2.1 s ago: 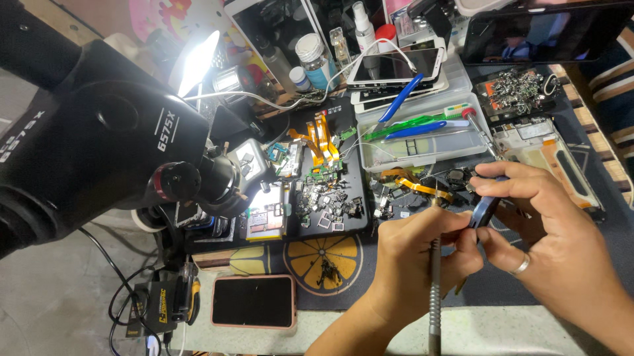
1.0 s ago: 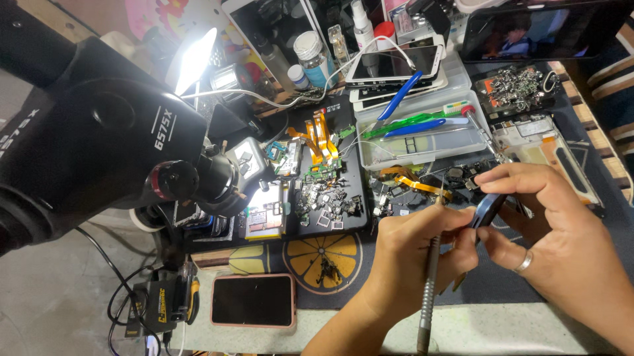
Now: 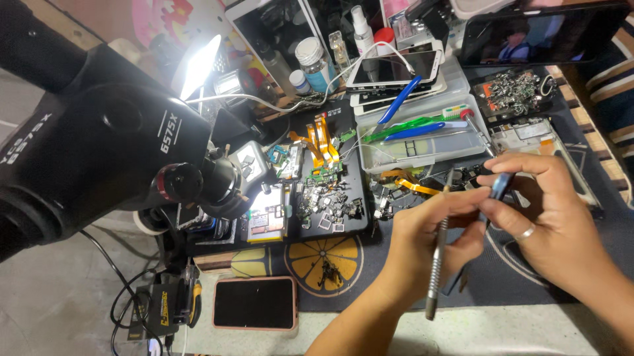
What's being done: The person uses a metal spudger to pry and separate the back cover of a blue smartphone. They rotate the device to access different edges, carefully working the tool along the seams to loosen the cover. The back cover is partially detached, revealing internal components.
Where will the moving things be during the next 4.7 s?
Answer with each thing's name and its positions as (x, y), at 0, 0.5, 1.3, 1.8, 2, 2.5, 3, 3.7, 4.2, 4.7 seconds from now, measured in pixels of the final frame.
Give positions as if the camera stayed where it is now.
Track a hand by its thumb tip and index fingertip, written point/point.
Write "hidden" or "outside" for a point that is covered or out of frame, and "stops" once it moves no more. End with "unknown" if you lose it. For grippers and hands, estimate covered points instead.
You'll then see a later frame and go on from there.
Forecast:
blue smartphone frame: (484, 214) (486, 219) (460, 195) (451, 185) (445, 181) (456, 188) (459, 190) (460, 190) (454, 185) (531, 152)
metal spudger: (440, 247) (419, 238) (391, 218) (383, 211) (380, 212) (384, 210) (388, 211) (386, 211) (385, 211) (448, 228)
left hand: (484, 226)/(484, 193) (469, 206)/(466, 187) (426, 180)/(422, 167) (414, 175)/(411, 161) (408, 172)/(407, 158) (419, 174)/(415, 161) (422, 177)/(419, 162) (422, 179)/(418, 162) (418, 177)/(415, 157) (489, 213)/(465, 168)
right hand: (487, 205)/(502, 171) (498, 190)/(502, 167) (491, 190)/(484, 170) (485, 196)/(477, 173) (478, 215)/(467, 167) (465, 224)/(478, 170) (464, 214)/(475, 171) (460, 218)/(480, 169) (460, 221)/(475, 168) (500, 172)/(563, 140)

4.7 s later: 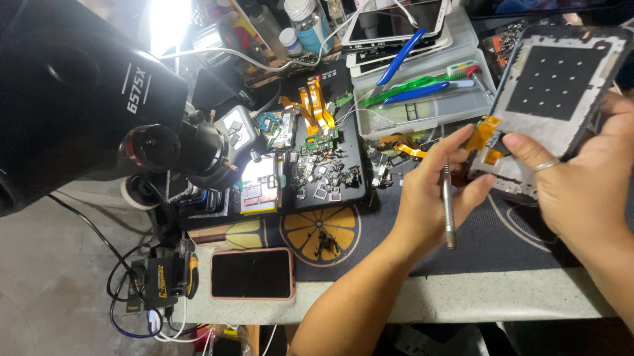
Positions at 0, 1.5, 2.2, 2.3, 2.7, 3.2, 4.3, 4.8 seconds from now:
blue smartphone frame: (543, 112) (548, 128) (505, 156) (500, 159) (490, 162) (486, 155) stops
metal spudger: (448, 198) (445, 221) (406, 230) (398, 233) (403, 220) (418, 235) (424, 232) (426, 235)
left hand: (493, 181)/(469, 132) (467, 192)/(478, 179) (453, 181)/(451, 141) (451, 192)/(449, 148) (457, 179)/(453, 157) (466, 187)/(463, 176) (469, 191)/(465, 187) (470, 198)/(468, 191)
right hand: (507, 136)/(580, 97) (554, 126)/(603, 59) (533, 140)/(553, 102) (531, 143)/(546, 108) (508, 154)/(536, 111) (513, 147)/(534, 122) (511, 158)/(536, 116) (514, 162)/(539, 122)

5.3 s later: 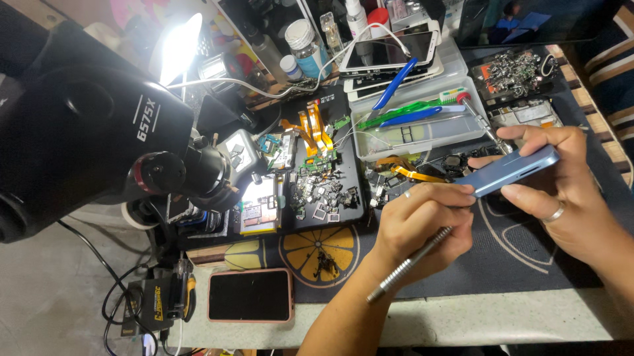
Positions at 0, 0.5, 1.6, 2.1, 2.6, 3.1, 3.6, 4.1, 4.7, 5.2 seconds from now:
blue smartphone frame: (482, 181) (481, 182) (472, 190) (473, 188) (475, 188) (473, 188) (475, 192) (480, 196) (478, 201) (478, 201)
metal spudger: (418, 256) (419, 264) (433, 280) (435, 281) (436, 281) (433, 283) (432, 277) (428, 277) (426, 285) (427, 283)
left hand: (469, 217)/(459, 217) (468, 217)/(455, 223) (486, 229)/(477, 229) (486, 229)/(478, 226) (486, 230)/(481, 227) (484, 226)/(479, 226) (480, 226)/(467, 230) (477, 224)/(465, 228) (476, 231)/(466, 235) (480, 231)/(472, 232)
right hand: (508, 188)/(530, 149) (499, 192)/(525, 150) (502, 194)/(501, 161) (500, 200)/(497, 162) (502, 200)/(499, 162) (498, 198)/(498, 162) (493, 202)/(497, 170) (486, 204)/(491, 171) (490, 207)/(487, 188) (493, 207)/(485, 187)

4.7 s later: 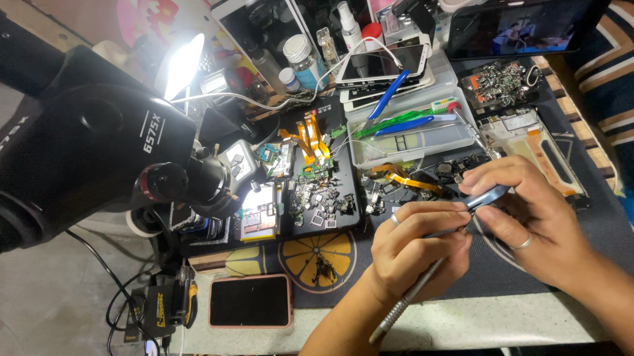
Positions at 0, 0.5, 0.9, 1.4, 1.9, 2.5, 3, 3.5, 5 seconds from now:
metal spudger: (418, 285) (419, 284) (421, 280) (419, 279) (415, 278) (431, 303) (424, 292) (415, 282) (437, 305)
left hand: (466, 233)/(456, 236) (470, 233)/(461, 233) (464, 233)/(457, 232) (463, 229)/(455, 231) (460, 228)/(452, 231) (469, 228)/(449, 247) (465, 227)/(439, 250) (456, 226)/(444, 234) (472, 229)/(455, 260)
right hand: (481, 211)/(478, 192) (484, 210)/(476, 191) (487, 203)/(475, 189) (486, 203)/(474, 190) (485, 203)/(472, 189) (480, 195)/(477, 187) (477, 199)/(477, 188) (473, 201)/(472, 192) (478, 204)/(475, 191)

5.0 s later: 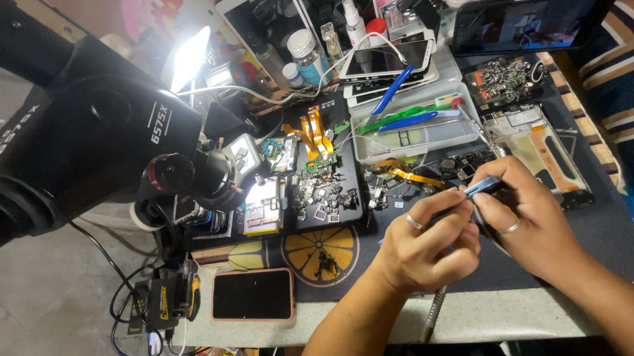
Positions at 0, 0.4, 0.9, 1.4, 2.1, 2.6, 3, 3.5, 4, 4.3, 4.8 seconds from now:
metal spudger: (440, 294) (442, 296) (434, 293) (413, 261) (408, 259) (444, 297) (409, 255) (405, 254) (429, 274) (439, 289) (402, 247)
left hand: (475, 220)/(457, 250) (479, 230)/(461, 252) (461, 217)/(445, 247) (459, 214)/(452, 216) (456, 217)/(445, 220) (470, 216)/(453, 236) (453, 214)/(444, 215) (455, 213)/(443, 214) (463, 212)/(449, 225) (467, 215)/(454, 227) (454, 214)/(439, 215)

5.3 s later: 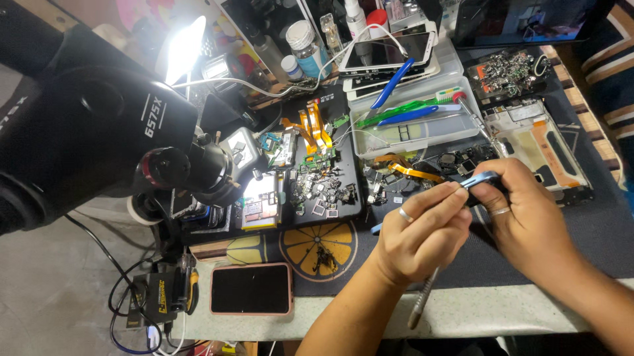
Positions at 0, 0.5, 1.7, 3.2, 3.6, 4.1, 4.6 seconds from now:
blue smartphone frame: (462, 185) (463, 184) (464, 196) (466, 198) (468, 197) (473, 200) (468, 202)
metal spudger: (432, 276) (430, 265) (450, 292) (448, 294) (447, 281) (441, 280) (456, 298)
left hand: (466, 206)/(450, 227) (469, 212)/(456, 215) (479, 227)/(462, 248) (477, 225)/(465, 251) (475, 221)/(458, 240) (482, 235)/(467, 236) (489, 231)/(466, 258)
right hand: (477, 186)/(481, 171) (474, 192)/(476, 180) (479, 201)/(483, 188) (484, 201)/(485, 188) (482, 199)/(486, 189) (489, 203)/(488, 192) (489, 203)/(488, 192)

